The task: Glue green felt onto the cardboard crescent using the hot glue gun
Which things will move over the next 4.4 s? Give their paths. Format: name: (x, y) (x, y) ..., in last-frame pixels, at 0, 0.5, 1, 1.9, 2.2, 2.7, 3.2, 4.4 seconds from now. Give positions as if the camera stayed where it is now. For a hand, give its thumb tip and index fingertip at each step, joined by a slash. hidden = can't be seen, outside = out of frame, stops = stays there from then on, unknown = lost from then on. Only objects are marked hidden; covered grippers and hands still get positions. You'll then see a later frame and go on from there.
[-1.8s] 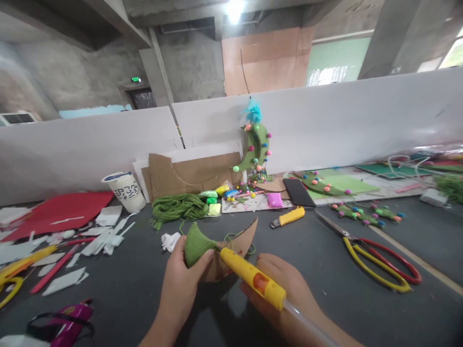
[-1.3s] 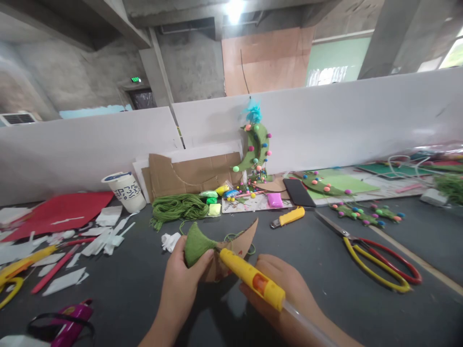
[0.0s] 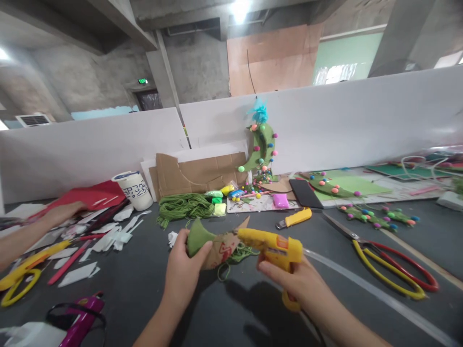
cardboard crescent partly wrapped in green yarn: (216, 249) (203, 241) (235, 282) (241, 292) (242, 294) (244, 297) (252, 284) (246, 299)
yellow hot glue gun: (275, 251) (255, 284) (254, 276) stops
loose strand of green yarn: (240, 255) (240, 255) (244, 245) stops
left hand: (211, 240)/(202, 240) (196, 232)/(188, 225) (233, 268)/(225, 262) (241, 281)/(231, 270) (243, 284)/(233, 272) (248, 291)/(234, 273) (244, 272)/(237, 239) (236, 274)/(252, 265)
right hand: (263, 267)/(259, 269) (255, 293)/(272, 307) (258, 282)/(254, 282) (259, 279)/(255, 285) (258, 281)/(258, 290) (255, 293)/(260, 297) (257, 281)/(260, 290) (261, 283)/(267, 290)

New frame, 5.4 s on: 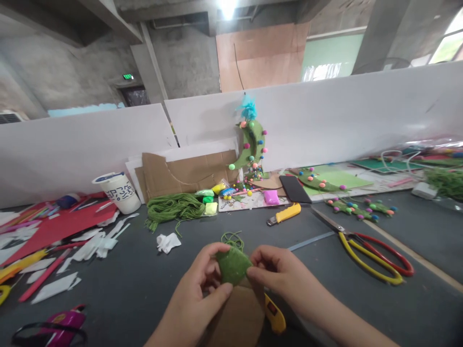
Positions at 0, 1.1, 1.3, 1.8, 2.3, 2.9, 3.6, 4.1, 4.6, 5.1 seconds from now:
cardboard crescent partly wrapped in green yarn: (236, 297) (195, 255) (193, 253) (205, 280) (207, 283) (207, 284) (208, 284) (208, 284) (206, 280) (193, 271)
yellow hot glue gun: (271, 310) (243, 285) (236, 275) (255, 254) (251, 268) (251, 266) (250, 267) (250, 265) (262, 248) (244, 290)
left hand: (231, 282)/(231, 253) (189, 245)/(189, 224) (187, 242)/(184, 221) (203, 252)/(201, 228) (206, 254)/(202, 230) (206, 255)/(203, 230) (207, 256)/(203, 231) (207, 256)/(203, 231) (204, 253)/(201, 229) (190, 242)/(183, 220)
right hand: (250, 274)/(257, 277) (253, 301)/(258, 298) (254, 292)/(249, 284) (250, 275)/(245, 273) (243, 276)/(254, 285) (243, 276)/(254, 286) (242, 275)/(253, 286) (243, 275)/(250, 282) (249, 257)/(244, 256) (246, 299)/(264, 306)

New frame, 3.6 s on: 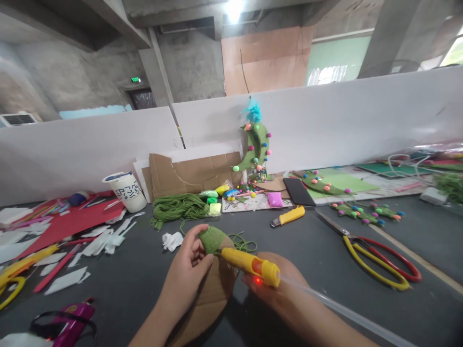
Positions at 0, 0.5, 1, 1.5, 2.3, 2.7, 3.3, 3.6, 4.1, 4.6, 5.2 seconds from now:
cardboard crescent partly wrapped in green yarn: (213, 281) (213, 281) (211, 277) (199, 268) (225, 289) (233, 292) (236, 295) (239, 297) (236, 297) (235, 300) (232, 300)
yellow hot glue gun: (255, 266) (255, 264) (267, 248) (247, 289) (271, 302) stops
left hand: (212, 254)/(208, 230) (212, 254)/(209, 230) (210, 251)/(206, 228) (196, 240)/(190, 219) (220, 269)/(223, 241) (226, 279)/(232, 247) (227, 282)/(232, 250) (229, 284)/(235, 252) (236, 280)/(235, 253) (238, 280)/(232, 254) (232, 282)/(230, 255)
right hand: (246, 273)/(257, 285) (247, 273)/(254, 281) (253, 256)/(249, 256) (250, 298)/(268, 306) (254, 283)/(248, 280) (260, 270)/(256, 278) (257, 267)/(258, 274) (256, 271)/(255, 279) (254, 277)/(255, 284) (252, 280)/(254, 286) (247, 281)/(249, 286)

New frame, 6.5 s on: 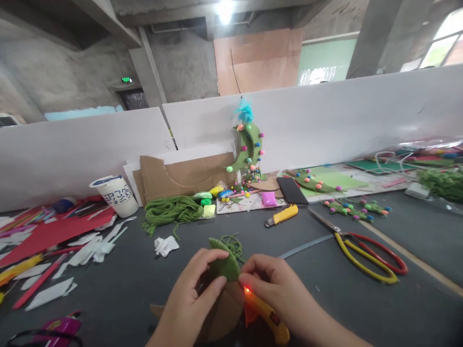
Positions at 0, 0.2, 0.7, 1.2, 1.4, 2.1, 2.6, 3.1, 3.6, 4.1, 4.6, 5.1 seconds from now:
cardboard crescent partly wrapped in green yarn: (223, 297) (224, 299) (226, 302) (223, 297) (203, 278) (188, 267) (193, 275) (200, 275) stops
yellow hot glue gun: (258, 305) (258, 305) (258, 305) (258, 305) (258, 305) (234, 287) (253, 257) (248, 270) (244, 273) stops
left hand: (220, 276)/(228, 259) (221, 280)/(228, 260) (221, 282)/(226, 258) (216, 277)/(225, 270) (200, 263)/(208, 257) (186, 249)/(192, 242) (191, 252)/(196, 246) (196, 255)/(200, 248) stops
right hand: (242, 279)/(244, 287) (240, 280)/(244, 288) (242, 277)/(244, 285) (244, 278)/(240, 278) (257, 251)/(252, 249) (251, 307)/(250, 297) (251, 277)/(245, 273) (242, 277)/(251, 289) (242, 281)/(254, 292) (240, 281)/(253, 292) (242, 281)/(254, 292) (243, 281)/(251, 293)

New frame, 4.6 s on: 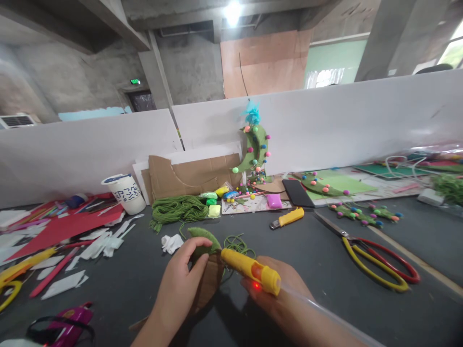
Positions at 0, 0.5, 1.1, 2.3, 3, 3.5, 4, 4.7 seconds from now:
cardboard crescent partly wrapped in green yarn: (208, 273) (209, 273) (209, 274) (222, 290) (228, 297) (229, 299) (231, 299) (235, 282)
yellow hot glue gun: (253, 271) (252, 272) (257, 264) (259, 305) stops
left hand: (204, 253)/(210, 246) (205, 253)/(210, 246) (204, 254)/(209, 247) (217, 272)/(226, 265) (221, 280)/(232, 272) (221, 283)/(232, 273) (224, 282)/(231, 274) (228, 282)/(232, 283)
right hand: (249, 280)/(261, 291) (249, 280)/(257, 292) (251, 274)/(255, 283) (244, 282)/(242, 272) (256, 275)/(253, 282) (250, 273)/(248, 282) (249, 276)/(242, 284) (247, 284)/(246, 294)

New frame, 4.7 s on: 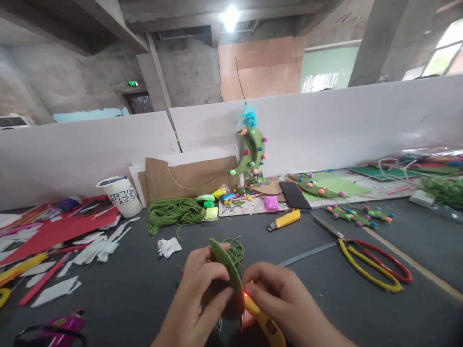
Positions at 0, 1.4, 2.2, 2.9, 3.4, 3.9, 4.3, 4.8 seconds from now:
cardboard crescent partly wrapped in green yarn: (231, 286) (231, 299) (236, 290) (236, 299) (232, 303) (200, 253) (198, 248) (208, 257)
yellow hot glue gun: (257, 313) (257, 313) (257, 313) (257, 313) (257, 313) (257, 313) (235, 294) (250, 259)
loose strand of green yarn: (234, 252) (234, 248) (228, 244) (232, 247) (232, 250) (232, 259) stops
left hand: (224, 286)/(229, 287) (222, 287)/(224, 281) (227, 279)/(223, 275) (224, 298)/(238, 285) (218, 297)/(236, 287) (178, 249)/(184, 240) (179, 246)/(184, 238) (189, 252)/(196, 243)
right hand: (244, 288)/(243, 298) (250, 296)/(250, 296) (254, 286)/(258, 287) (254, 294)/(252, 298) (251, 295)/(248, 299) (274, 234)/(269, 228) (256, 326)/(252, 310) (254, 297)/(244, 293)

